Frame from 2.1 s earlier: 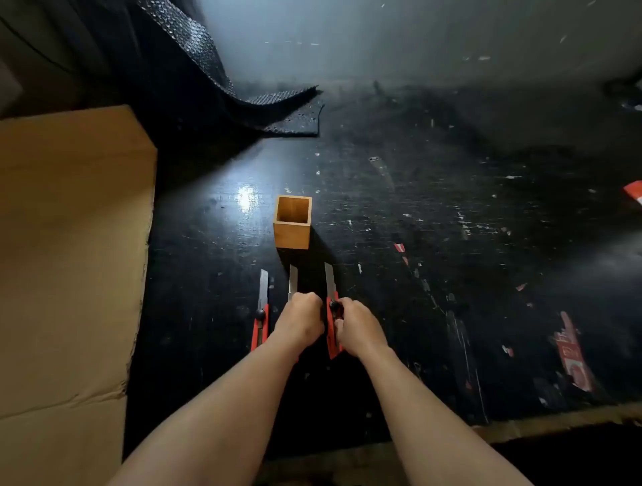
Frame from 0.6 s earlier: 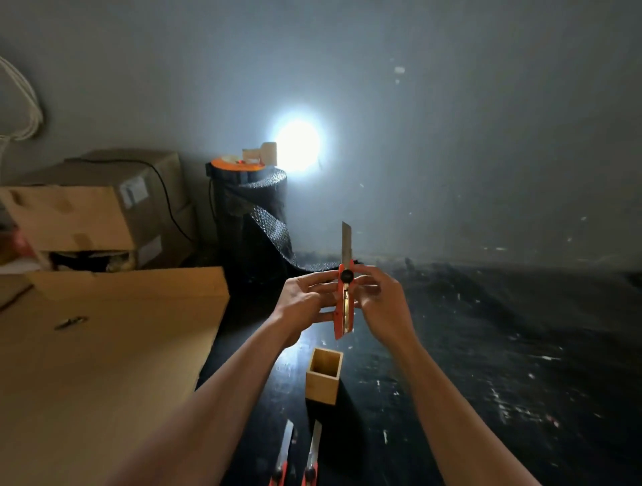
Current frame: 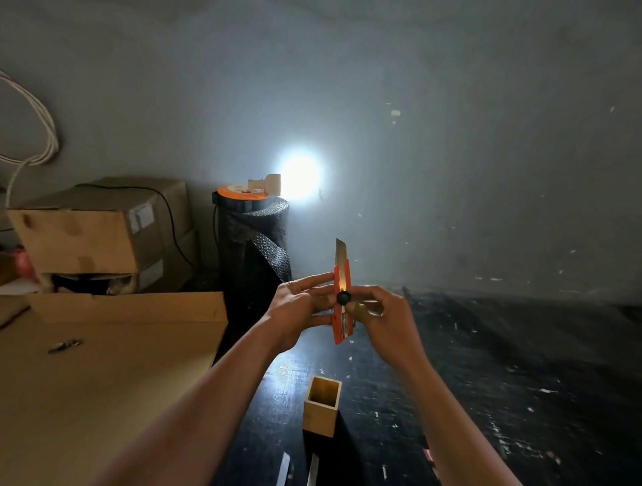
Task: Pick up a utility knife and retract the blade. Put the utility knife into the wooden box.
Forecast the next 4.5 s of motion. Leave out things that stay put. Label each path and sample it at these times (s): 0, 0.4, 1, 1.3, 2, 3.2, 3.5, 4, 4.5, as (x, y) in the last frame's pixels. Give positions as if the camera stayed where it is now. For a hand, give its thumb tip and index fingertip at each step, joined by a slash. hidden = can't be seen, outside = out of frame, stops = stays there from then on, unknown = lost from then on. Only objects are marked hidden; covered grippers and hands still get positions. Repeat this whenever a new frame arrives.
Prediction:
red utility knife: (342, 296) (341, 292) (339, 292) (340, 286) (340, 281) (342, 315) (340, 331) (334, 362) (326, 381)
left hand: (334, 302)/(340, 281) (332, 300)/(340, 276) (331, 295)/(339, 273) (332, 291)/(339, 266) (335, 284)/(338, 259) (332, 320)/(341, 299) (317, 365)/(317, 342) (325, 413)/(311, 361) (325, 412)/(326, 382)
right hand: (350, 299)/(346, 291) (344, 295)/(343, 288) (338, 313)/(334, 305) (337, 308)/(340, 301) (341, 303)/(336, 294) (345, 291)/(345, 285) (343, 316)/(345, 305) (338, 348)/(338, 342) (333, 370)/(329, 366)

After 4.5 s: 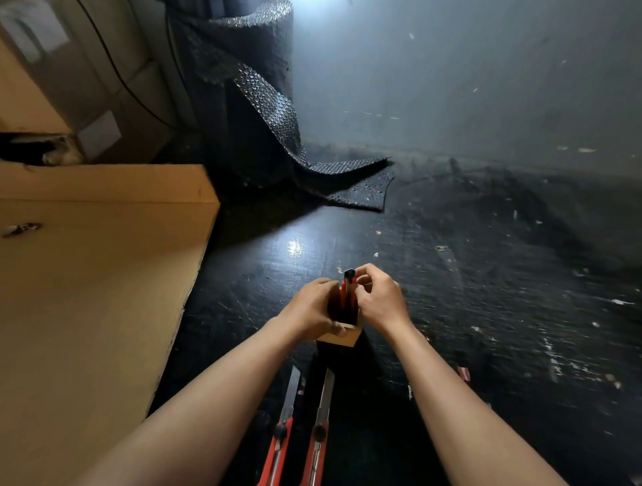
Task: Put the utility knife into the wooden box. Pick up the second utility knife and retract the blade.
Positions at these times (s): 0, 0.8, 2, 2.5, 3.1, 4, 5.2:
red utility knife: (318, 442) (318, 442) (333, 476) (356, 407) (406, 305) (420, 275) (418, 237)
left hand: (344, 337)/(346, 298) (330, 339)/(319, 294) (332, 469)/(334, 445) (339, 393)/(352, 366) (361, 293)/(395, 263) (371, 257)/(407, 209) (373, 203)/(401, 146)
right hand: (357, 286)/(351, 280) (372, 305)/(381, 285) (340, 480)/(331, 448) (357, 409)/(359, 371) (419, 233)/(404, 205) (419, 264)/(401, 233) (389, 298)/(418, 271)

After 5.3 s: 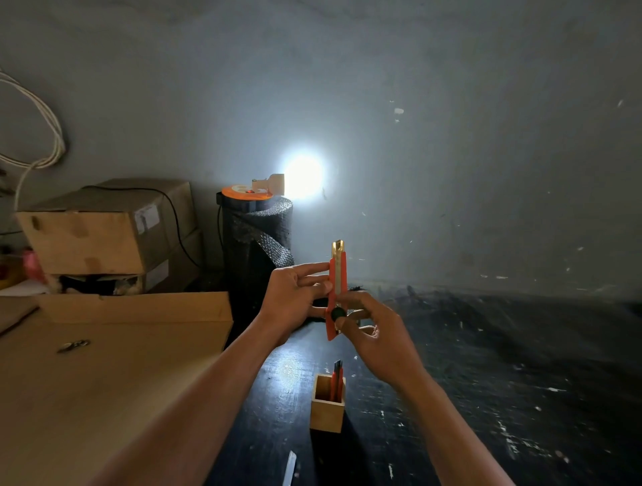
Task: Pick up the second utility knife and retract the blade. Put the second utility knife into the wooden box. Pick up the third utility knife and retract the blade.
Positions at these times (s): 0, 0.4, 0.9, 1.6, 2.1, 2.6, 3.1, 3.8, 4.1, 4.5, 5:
red utility knife: (337, 290) (338, 289) (340, 293) (335, 301) (331, 339) (325, 369) (323, 380) (324, 387) stops
red utility knife: (288, 479) (288, 479) (288, 479) (288, 479) (288, 479) (288, 479) (288, 479) (288, 479) outside outside (285, 426)
left hand: (328, 286)/(335, 268) (329, 286)/(335, 267) (332, 288)/(335, 270) (325, 300)/(328, 281) (319, 339)/(319, 328) (325, 395)/(313, 371) (318, 399)/(315, 376) outside/(281, 469) outside outside (298, 445)/(305, 413)
right hand: (336, 313)/(336, 300) (337, 317)/(334, 304) (338, 320)/(336, 313) (331, 329)/(332, 321) (329, 329)/(332, 323) (327, 354)/(327, 354) (334, 355)/(332, 350) (303, 448)/(302, 442) outside outside (309, 423)/(313, 401)

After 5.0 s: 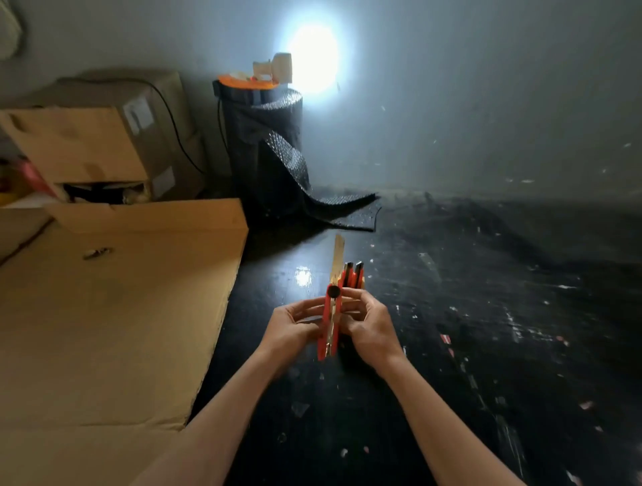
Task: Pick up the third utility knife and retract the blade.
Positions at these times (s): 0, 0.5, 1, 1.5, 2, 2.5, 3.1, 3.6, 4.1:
red utility knife: (332, 306) (349, 237) (350, 221) (357, 207) (359, 204) (359, 205) (354, 221) (351, 226) (357, 247)
left hand: (326, 331)/(332, 305) (336, 260)/(345, 229) (343, 234)/(346, 209) (346, 222)/(349, 195) (346, 221)/(351, 192) (346, 222)/(351, 194) (347, 234)/(351, 209) (347, 237)/(348, 216) (335, 278)/(332, 262)
right hand: (336, 313)/(339, 295) (352, 233)/(346, 214) (357, 246)/(350, 230) (355, 241)/(354, 222) (352, 235)/(360, 225) (350, 236)/(358, 217) (349, 252)/(355, 233) (351, 225)/(359, 206) (360, 234)/(362, 229)

